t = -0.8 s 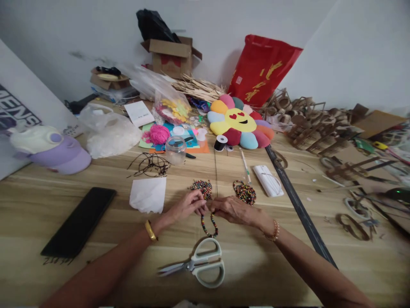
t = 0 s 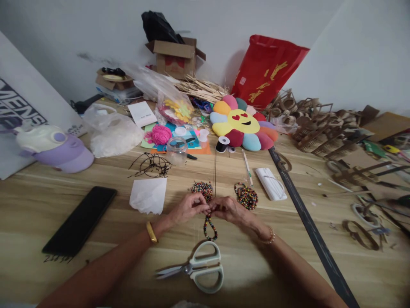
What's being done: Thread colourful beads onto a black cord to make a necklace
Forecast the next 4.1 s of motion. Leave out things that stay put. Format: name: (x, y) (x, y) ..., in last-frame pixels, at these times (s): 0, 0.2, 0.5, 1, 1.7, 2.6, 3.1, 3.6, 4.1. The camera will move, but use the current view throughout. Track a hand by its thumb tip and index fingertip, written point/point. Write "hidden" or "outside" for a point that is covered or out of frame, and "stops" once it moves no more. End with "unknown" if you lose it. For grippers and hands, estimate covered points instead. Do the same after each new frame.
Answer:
black cord strung with colourful beads: (211, 236) (211, 236) (211, 236) (210, 229) (204, 232) (204, 232) (204, 234) (206, 225) (206, 224)
left hand: (211, 208)/(206, 209) (211, 208)/(207, 210) (211, 211)/(208, 212) (213, 212)/(212, 208) (212, 213)/(210, 215) (212, 213)/(208, 215) (212, 218)/(210, 212) (199, 219)/(203, 214) (200, 212)/(203, 215)

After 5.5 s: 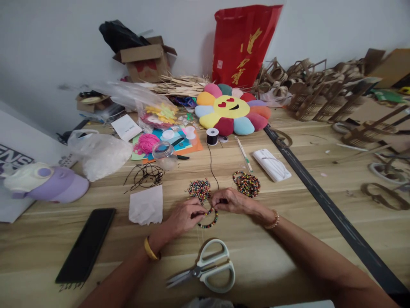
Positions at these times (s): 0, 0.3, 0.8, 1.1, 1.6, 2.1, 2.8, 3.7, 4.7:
left hand: (203, 215)/(208, 215) (202, 216)/(207, 215) (201, 216)/(202, 218) (200, 217)/(204, 218) (198, 216)/(203, 217) (198, 216)/(202, 219) (195, 218)/(198, 222) (197, 221)/(197, 224) (196, 227)/(200, 229)

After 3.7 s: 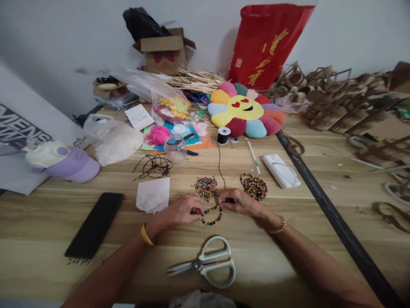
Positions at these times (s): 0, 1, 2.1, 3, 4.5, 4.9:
black cord strung with colourful beads: (212, 222) (213, 221) (216, 220) (219, 217) (221, 211) (221, 210)
left hand: (202, 216)/(202, 219) (200, 222)/(204, 224) (213, 226)/(209, 226) (213, 224)/(211, 224) (219, 217)/(218, 218) (217, 215)/(217, 218)

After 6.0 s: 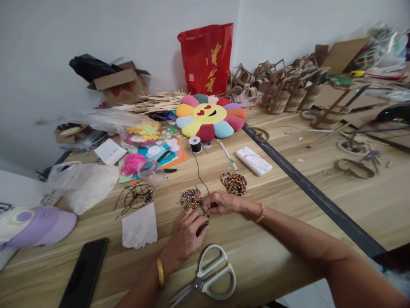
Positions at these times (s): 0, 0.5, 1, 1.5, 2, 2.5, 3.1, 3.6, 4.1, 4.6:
black cord strung with colourful beads: (208, 216) (207, 216) (204, 229) (202, 233) (202, 233) (200, 233) (195, 237) stops
left hand: (206, 225)/(209, 224) (206, 224)/(211, 221) (202, 218)/(204, 218) (204, 219)/(203, 219) (201, 217)/(204, 215) (198, 217)/(200, 220) (193, 214)/(192, 217) (192, 215)/(193, 219) (188, 215)/(191, 218) (187, 213)/(188, 214)
right hand: (207, 212)/(208, 217) (206, 214)/(208, 217) (206, 216)/(206, 218) (204, 218)/(204, 220) (210, 215)/(201, 216) (211, 208)/(208, 211) (190, 209)/(195, 214) (187, 211)/(190, 212) (186, 211)/(190, 210) (187, 215)/(191, 216)

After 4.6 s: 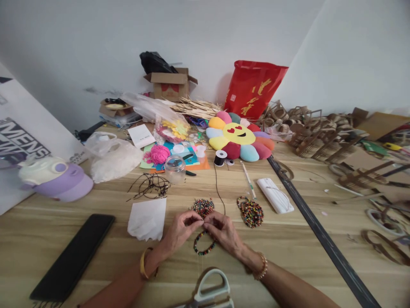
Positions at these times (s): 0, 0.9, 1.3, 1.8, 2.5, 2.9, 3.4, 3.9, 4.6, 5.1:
left hand: (203, 222)/(203, 224) (194, 211)/(194, 214) (195, 220)/(200, 222) (197, 220)/(201, 222) (196, 220)/(199, 222) (199, 221)/(202, 223) (199, 222)/(203, 222) (199, 220)/(201, 223) (201, 218)/(199, 217) (202, 222)/(201, 220)
right hand: (203, 224)/(204, 227) (208, 219)/(209, 223) (208, 219)/(209, 222) (209, 217)/(210, 221) (209, 218)/(210, 222) (209, 218)/(209, 221) (209, 218)/(210, 220) (209, 218)/(210, 221) (207, 221)/(208, 224) (206, 222)/(207, 226)

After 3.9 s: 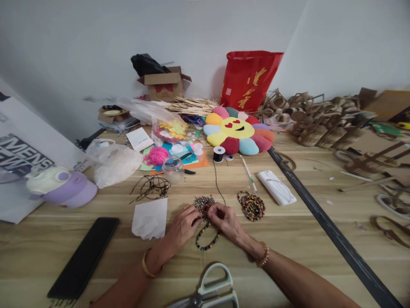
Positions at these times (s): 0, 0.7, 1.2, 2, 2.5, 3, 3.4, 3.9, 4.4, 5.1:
left hand: (200, 218)/(202, 221) (200, 216)/(199, 214) (201, 219)/(201, 217) (202, 222)/(201, 220) (202, 220)/(202, 222) (201, 216)/(200, 219) (202, 217)/(204, 216) (208, 224)/(210, 225) (202, 216)/(203, 215) (201, 215)/(200, 213)
right hand: (208, 214)/(210, 218) (207, 218)/(208, 220) (205, 219)/(207, 223) (205, 221)/(205, 224) (204, 221)/(204, 219) (203, 226)/(203, 221) (207, 218)/(207, 221) (205, 224)/(208, 222) (205, 217)/(208, 217) (205, 216)/(208, 221)

